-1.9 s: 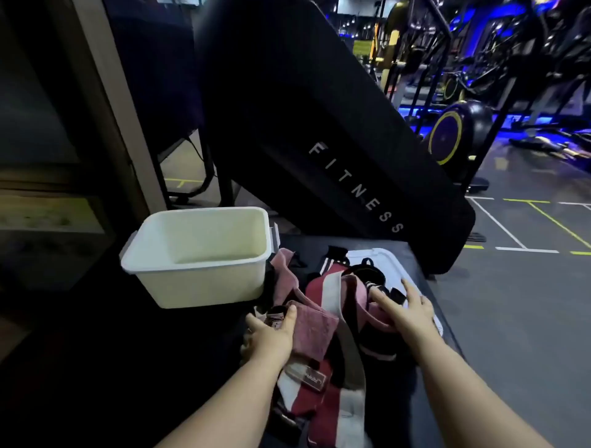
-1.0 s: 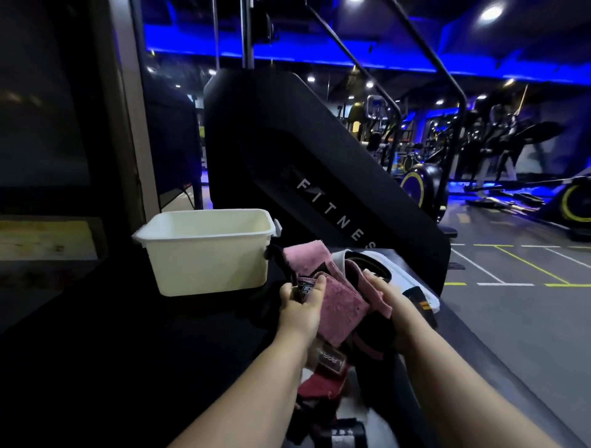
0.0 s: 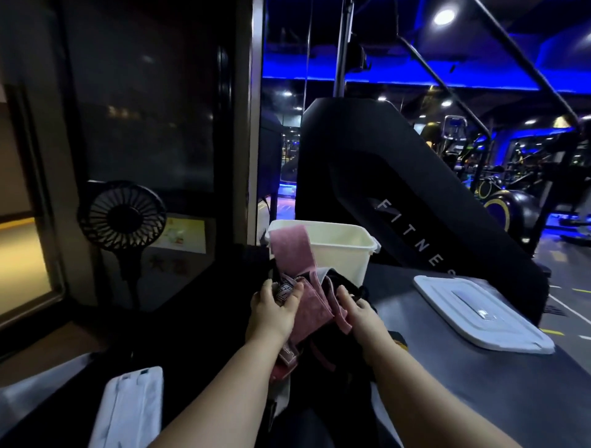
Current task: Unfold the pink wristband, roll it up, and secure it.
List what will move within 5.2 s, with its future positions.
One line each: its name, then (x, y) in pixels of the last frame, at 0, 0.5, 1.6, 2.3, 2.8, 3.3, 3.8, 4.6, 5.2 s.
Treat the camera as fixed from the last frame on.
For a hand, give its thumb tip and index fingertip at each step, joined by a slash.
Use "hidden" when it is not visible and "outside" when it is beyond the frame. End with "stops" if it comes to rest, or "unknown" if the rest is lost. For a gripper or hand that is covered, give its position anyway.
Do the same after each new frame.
pink wristband: (307, 300) (301, 304) (367, 294) outside outside outside (537, 446) outside outside
pink wristband: (338, 309) (327, 350) (349, 323) stops
bundle of red, white and black straps: (309, 337) (305, 348) (296, 333) stops
left hand: (299, 284)/(272, 278) (275, 281)/(274, 279) (331, 272)/(321, 270) (466, 378)/(438, 371) (524, 398)/(512, 412) outside (525, 434)/(517, 438) outside outside
right hand: (341, 286)/(346, 298) (317, 299)/(322, 283) (391, 279)/(394, 275) (460, 429)/(481, 405) (523, 419)/(533, 433) (577, 436)/(579, 405) (562, 434)/(548, 413) outside outside

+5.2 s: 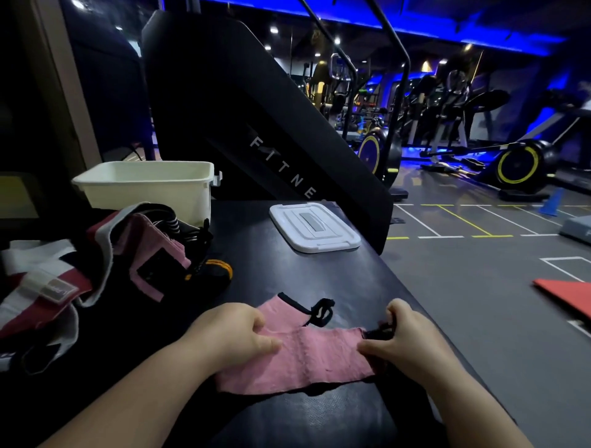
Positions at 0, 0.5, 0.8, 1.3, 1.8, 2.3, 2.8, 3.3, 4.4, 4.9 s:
pink wristband: (305, 355) (298, 363) (289, 364) (278, 368) (272, 373) (248, 376) (235, 371) (235, 377) (206, 379) (204, 379)
left hand: (282, 340)/(247, 337) (276, 347)/(260, 335) (274, 348)/(258, 332) (251, 367)/(231, 346) (246, 381)/(215, 352) (213, 382)/(193, 357) (193, 369)/(179, 364) (192, 377)/(181, 364) (128, 381)/(114, 376) (133, 380)/(143, 346)
right hand: (357, 345)/(390, 326) (372, 352)/(380, 316) (301, 359)/(316, 330) (308, 364)/(318, 337) (301, 362)/(306, 332) (270, 369)/(274, 347) (231, 368)/(267, 348) (196, 387)/(230, 341) (197, 386)/(235, 344) (189, 382)/(225, 350)

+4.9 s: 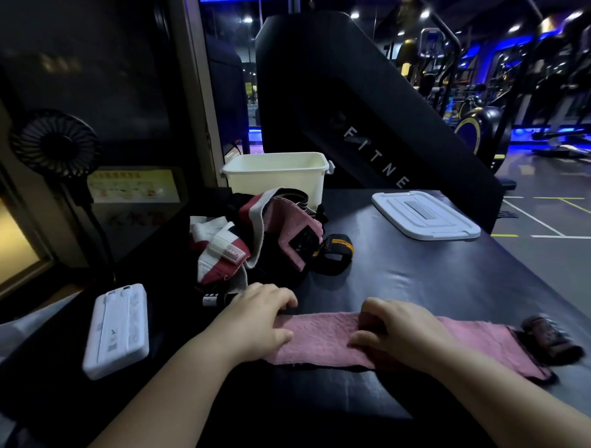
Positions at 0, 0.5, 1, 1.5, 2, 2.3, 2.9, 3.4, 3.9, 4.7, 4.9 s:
pink wristband: (344, 339) (352, 343) (361, 345) (356, 343) (344, 352) stops
pink wristband: (295, 227) (295, 227) (295, 227) (295, 227) (295, 227) (290, 220) (301, 227) (344, 249) (366, 258) (363, 291) (372, 298)
left hand: (297, 328)/(300, 303) (327, 335)/(330, 302) (346, 356)/(332, 304) (337, 343)/(328, 307) (299, 249)/(279, 235) (297, 249)/(278, 232) (294, 241)/(286, 235) (297, 245)/(285, 236) (318, 247)/(323, 245) (346, 284)/(337, 279) (353, 292)/(354, 278)
right hand: (343, 336)/(365, 316) (373, 358)/(357, 306) (445, 360)/(409, 310) (444, 356)/(408, 310) (341, 258)/(338, 253) (303, 224)/(311, 215) (318, 224)/(324, 218) (369, 249)/(365, 234) (402, 267)/(400, 241) (385, 300)/(403, 285) (402, 313)/(419, 291)

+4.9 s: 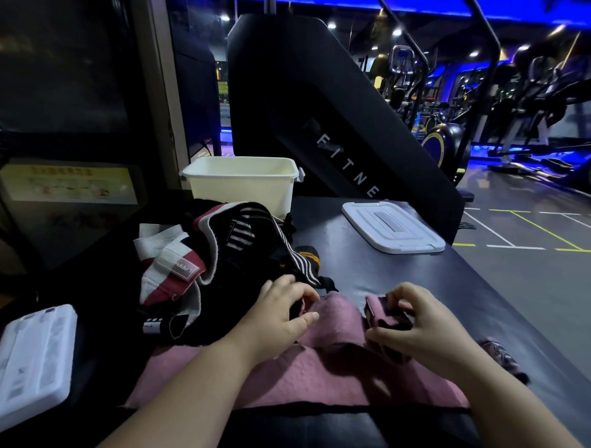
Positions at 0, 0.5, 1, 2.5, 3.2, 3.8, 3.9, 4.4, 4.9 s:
pink wristband: (309, 377) (309, 377) (309, 377) (309, 377) (309, 377) (333, 399) (334, 399) (330, 398) (323, 399)
pink wristband: (337, 321) (351, 321) (356, 322) (396, 343) (397, 346) (403, 344) (403, 342) (372, 334) (380, 346)
left hand: (318, 312)/(320, 298) (344, 319)/(332, 288) (334, 308)/(328, 284) (411, 339)/(381, 295) (400, 325)/(382, 311) (395, 319)/(383, 311) (393, 316)/(384, 308) (374, 308)/(360, 299) (372, 321)/(388, 314)
right hand: (368, 337)/(386, 313) (375, 315)/(376, 281) (394, 319)/(397, 286) (426, 346)/(429, 300) (415, 345)/(419, 291) (434, 399)/(430, 353) (440, 404)/(433, 355) (461, 415)/(445, 349) (385, 325)/(403, 305)

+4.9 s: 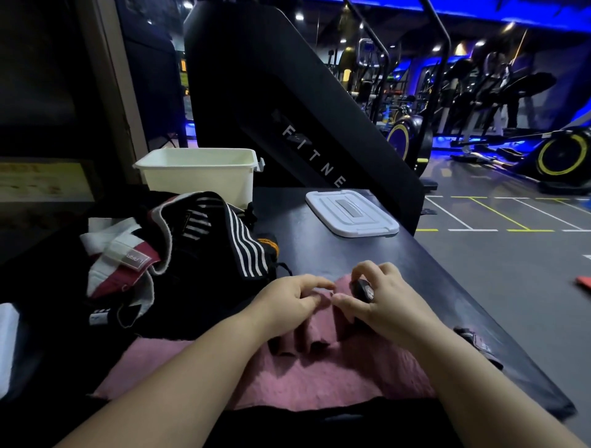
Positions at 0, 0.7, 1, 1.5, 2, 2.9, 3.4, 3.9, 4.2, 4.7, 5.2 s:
pink wristband: (325, 319) (339, 312) (340, 312) (333, 315) (326, 317) (300, 323) (283, 324) (266, 327) (267, 327) (270, 328) (277, 324)
left hand: (323, 298)/(337, 290) (327, 293)/(326, 281) (324, 292)/(321, 284) (309, 299)/(308, 291) (300, 305)/(291, 296) (290, 313)/(264, 305) (248, 318)/(218, 315) (225, 315)/(201, 309) (232, 315)/(243, 303) (223, 335)/(215, 299) (220, 331)/(203, 297)
right hand: (329, 299)/(350, 281) (368, 318)/(387, 296) (410, 305)/(412, 289) (401, 307)/(410, 304) (399, 307)/(413, 297) (330, 321)/(327, 288) (327, 317)/(323, 283) (259, 350)/(259, 298) (254, 349)/(245, 307) (261, 340)/(247, 311) (300, 321)/(298, 286)

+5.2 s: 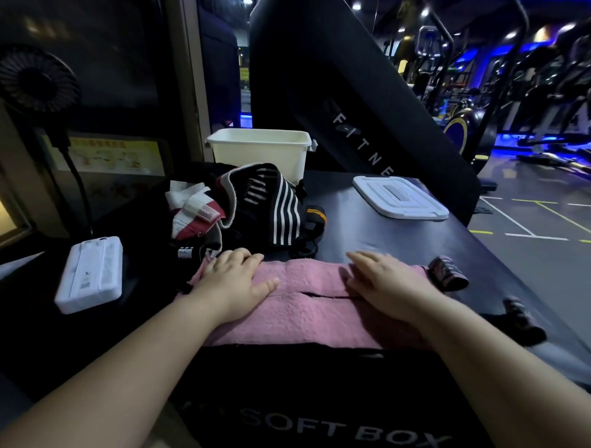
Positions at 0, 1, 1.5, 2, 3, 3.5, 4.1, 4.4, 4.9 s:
pink wristband: (323, 321) (323, 321) (323, 321) (323, 321) (326, 328) (343, 329) (318, 307) (309, 311) (306, 310)
pink wristband: (323, 278) (334, 258) (337, 274) (335, 303) (341, 307) (331, 304) (315, 296) (310, 296) (307, 294)
left hand: (275, 275)/(261, 249) (278, 232)/(269, 239) (278, 241)/(262, 257) (277, 271)/(256, 288) (344, 285)/(340, 284) (402, 295)/(385, 287) (488, 345)/(463, 282) (489, 341)/(468, 297) (490, 340)/(469, 304)
right hand: (345, 276)/(344, 248) (399, 237)/(413, 240) (408, 250)/(419, 263) (406, 289)/(409, 292) (412, 301)/(412, 290) (437, 294)/(436, 287) (489, 306)/(490, 292) (506, 313)/(512, 292) (504, 307)/(523, 300)

